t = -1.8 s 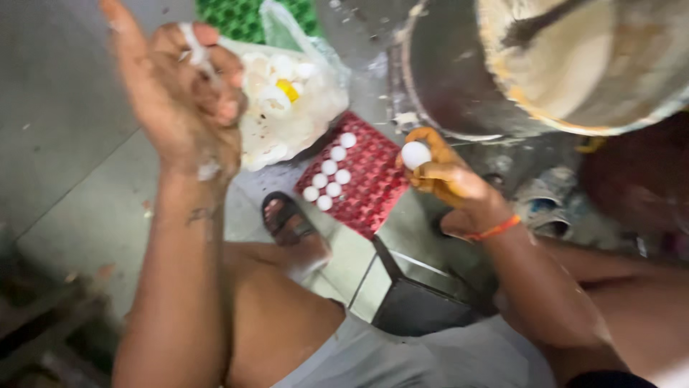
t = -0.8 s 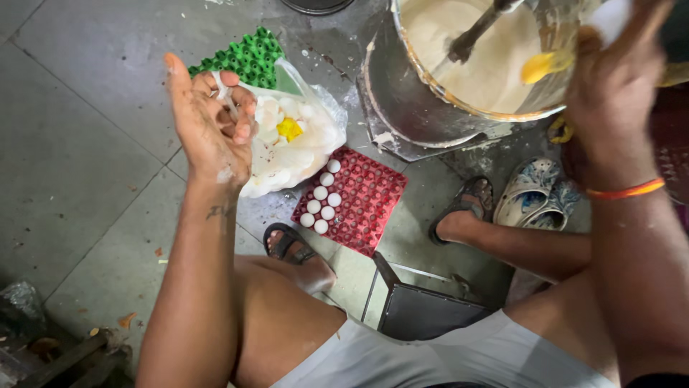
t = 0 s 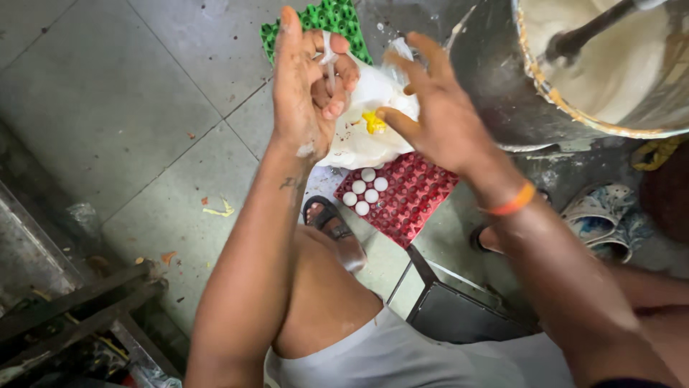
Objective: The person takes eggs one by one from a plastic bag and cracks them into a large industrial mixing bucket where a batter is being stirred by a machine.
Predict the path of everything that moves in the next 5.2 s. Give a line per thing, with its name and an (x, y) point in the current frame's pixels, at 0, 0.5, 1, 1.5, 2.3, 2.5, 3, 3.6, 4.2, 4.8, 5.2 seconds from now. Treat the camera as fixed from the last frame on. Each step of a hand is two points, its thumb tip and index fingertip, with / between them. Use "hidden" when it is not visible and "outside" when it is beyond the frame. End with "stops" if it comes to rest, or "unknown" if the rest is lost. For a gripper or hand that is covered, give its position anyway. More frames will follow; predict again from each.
white plastic bag of eggshells: (368, 119) (358, 56) (361, 65) (385, 95) (370, 91) (371, 93) (389, 102) (375, 85) (359, 65) (390, 95) (386, 102)
white egg: (380, 184) (390, 168) (418, 161) outside outside outside outside hidden hidden hidden hidden
white egg: (371, 196) (371, 196) (371, 196) (371, 196) (371, 196) (371, 196) (371, 196) (371, 196) (389, 170) outside outside
left hand: (275, 6)/(339, 44) (237, 21)/(312, 53) (230, 11)/(296, 35) outside/(293, 20) outside/(294, 20) outside/(296, 20) outside/(340, 37) (264, 14)/(322, 40) (250, 29)/(313, 36) (254, 3)/(312, 30) outside/(317, 31)
right hand: (413, 113)/(417, 72) (388, 167)/(390, 156) (426, 166)/(416, 153) outside outside outside outside (452, 105)/(455, 97) (393, 174)/(390, 174) outside outside

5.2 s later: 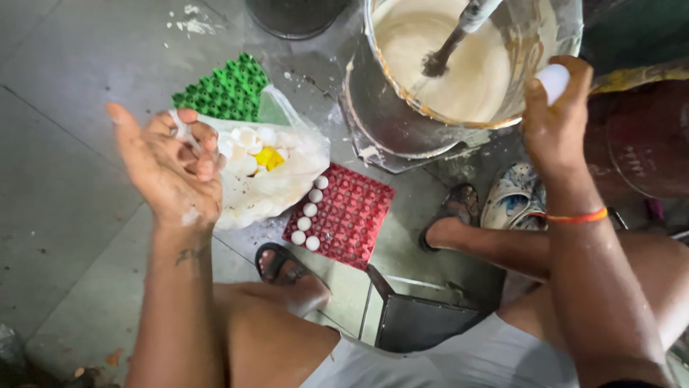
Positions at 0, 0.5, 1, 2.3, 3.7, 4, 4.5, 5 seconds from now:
white plastic bag of eggshells: (269, 167) (250, 159) (253, 181) (254, 143) (271, 160) (280, 168) (248, 111) (251, 114)
white egg: (551, 82) (409, 106) (260, 131) hidden hidden hidden hidden hidden
white egg: (312, 244) (312, 244) (312, 244) (417, 149) hidden (310, 113) hidden hidden
white egg: (321, 182) (321, 182) (321, 182) (321, 182) (321, 182) (321, 182) (321, 182) (339, 156)
left hand: (100, 116)/(185, 123) (86, 117)/(173, 122) (125, 114)/(202, 124) (85, 106)/(161, 108) (133, 100)/(209, 116) (159, 100)/(231, 117) (115, 127)/(195, 124) (118, 112)/(195, 117)
right hand: (532, 86)/(552, 71) (582, 39)/(605, 13) (309, 150)/(297, 127) (418, 163)/(418, 138) (559, 51)/(555, 48) (338, 137)/(330, 105) (342, 156)/(346, 149) (351, 166)/(342, 160)

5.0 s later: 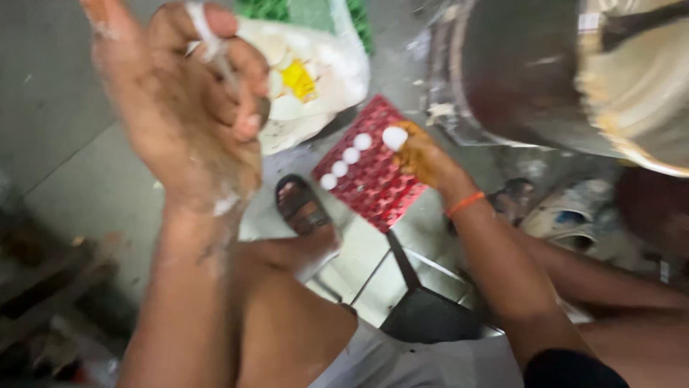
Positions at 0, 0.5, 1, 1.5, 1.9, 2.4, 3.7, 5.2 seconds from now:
white plastic bag of eggshells: (307, 84) (371, 131) (350, 150) (336, 141) (338, 161) (324, 104) (345, 143) (358, 128)
white egg: (395, 138) outside outside outside hidden hidden hidden hidden
white egg: (363, 141) (363, 141) (363, 141) (363, 141) (363, 141) (363, 141) outside hidden
left hand: (70, 36)/(217, 61) outside/(258, 42) outside/(270, 37) (145, 5)/(251, 43) (191, 29)/(284, 61) (103, 13)/(243, 49) outside/(234, 28) outside/(266, 48)
right hand: (401, 145)/(393, 132) outside outside outside (648, 109)/outside (438, 110)/(440, 108) outside (459, 90)/(459, 87)

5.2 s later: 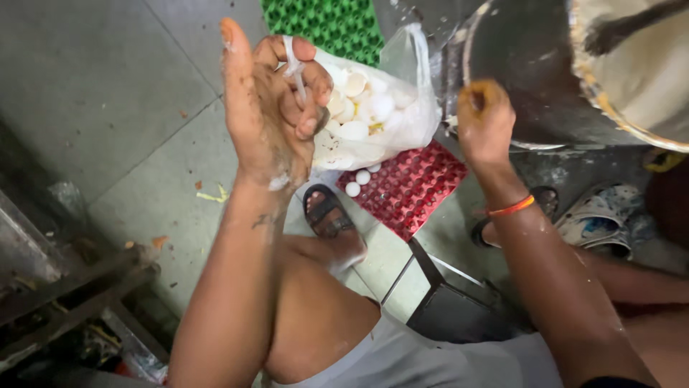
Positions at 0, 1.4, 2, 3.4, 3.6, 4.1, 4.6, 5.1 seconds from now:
white plastic bag of eggshells: (371, 113) (370, 124) (362, 118) (358, 56) (353, 66) (382, 115) (369, 125) (364, 115)
white egg: (374, 167) outside hidden hidden hidden hidden hidden hidden
white egg: (363, 177) (363, 177) (363, 177) (377, 162) (381, 160) outside outside hidden
left hand: (208, 19)/(303, 56) (204, 14)/(289, 39) (210, 11)/(289, 37) (223, 46)/(286, 55) (215, 31)/(282, 39) (219, 31)/(291, 49) (220, 10)/(297, 37) (210, 12)/(291, 39)
right hand: (459, 96)/(460, 93) outside outside (370, 170)/(378, 167) (388, 167)/(382, 161) (661, 155)/(679, 136) outside outside

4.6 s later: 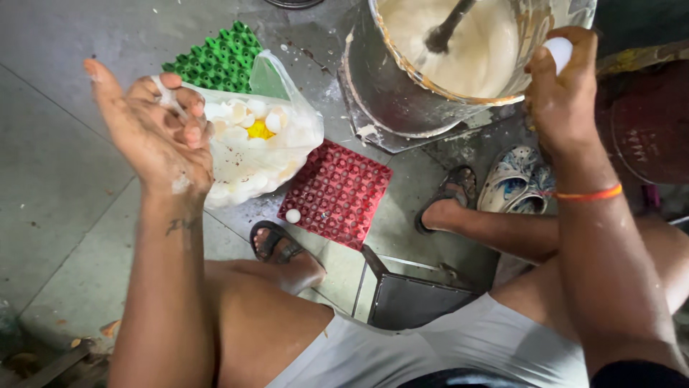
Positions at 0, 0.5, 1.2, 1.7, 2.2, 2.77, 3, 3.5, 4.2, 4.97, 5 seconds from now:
white plastic bag of eggshells: (258, 142) (248, 135) (262, 155) (217, 104) (225, 112) (277, 126) (267, 126) (247, 127) (257, 135) (256, 143) (259, 143)
white egg: (293, 216) (293, 216) (293, 216) (291, 200) (317, 179) (579, 86) (597, 55) hidden hidden hidden hidden
left hand: (82, 79)/(170, 87) (72, 82)/(163, 90) (129, 75)/(204, 91) (119, 104)/(184, 109) (88, 106)/(151, 96) (90, 76)/(163, 84) (77, 71)/(163, 82) (65, 68)/(155, 80) (124, 72)/(199, 85) (171, 134)/(176, 152) (179, 142)/(177, 157)
right hand: (542, 59)/(555, 45) (580, 17)/outside (299, 115)/(291, 87) (304, 202)/(312, 196) (330, 195)/(321, 178) (560, 79)/(591, 67) (563, 64)/(586, 46) (594, 10)/outside (303, 92)/(308, 69) (322, 93)/(317, 103) (320, 91)/(316, 102)

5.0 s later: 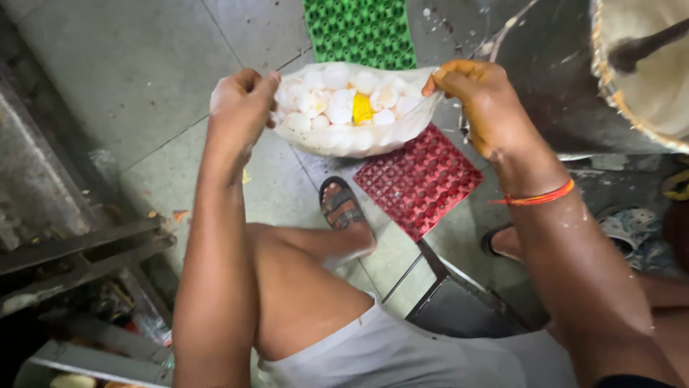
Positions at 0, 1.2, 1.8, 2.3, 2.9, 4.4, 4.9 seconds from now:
white plastic bag of eggshells: (353, 110) (445, 214) (434, 203) (428, 200) (436, 187) (465, 202) (432, 199)
left hand: (278, 80)/(269, 93) (450, 203)/(455, 200) (451, 207)/(450, 199) (434, 194)/(435, 197) (427, 184)/(423, 157) (463, 191)/(477, 188) (442, 210)/(441, 202)
right hand: (442, 79)/(431, 89) (469, 215)/(464, 213) (463, 183)/(458, 181) (452, 204)/(458, 200) (468, 196)/(464, 199) (456, 237)/(443, 222) (463, 192)/(455, 197)

